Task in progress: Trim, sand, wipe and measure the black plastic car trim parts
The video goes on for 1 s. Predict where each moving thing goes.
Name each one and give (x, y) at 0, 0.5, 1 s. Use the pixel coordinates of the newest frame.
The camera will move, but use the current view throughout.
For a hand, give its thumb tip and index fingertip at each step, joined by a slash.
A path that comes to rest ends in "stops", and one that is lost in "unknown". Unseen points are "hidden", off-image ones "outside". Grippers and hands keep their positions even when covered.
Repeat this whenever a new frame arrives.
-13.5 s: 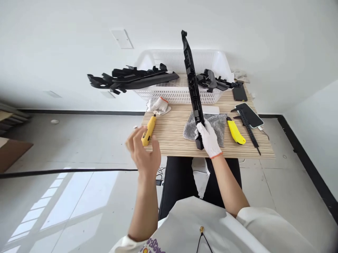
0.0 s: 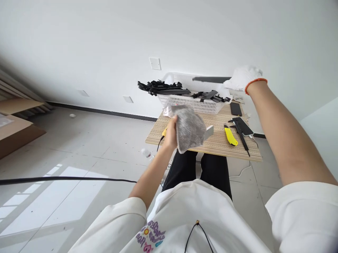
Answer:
long black plastic trim part: (212, 79) (208, 89) (198, 113)
grey wiping cloth: (192, 103) (176, 55) (173, 95)
right hand: (226, 81)/(238, 88) (223, 116)/(234, 112) (227, 142)/(237, 138)

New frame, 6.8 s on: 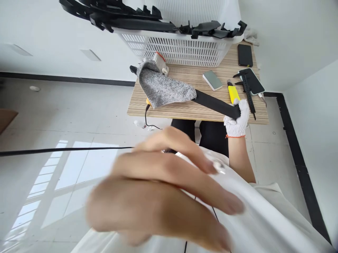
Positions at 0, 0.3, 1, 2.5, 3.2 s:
long black plastic trim part: (190, 95) (190, 94) hidden (199, 99) (180, 91)
grey wiping cloth: (164, 88) (164, 88) (164, 88) (186, 89) (205, 106)

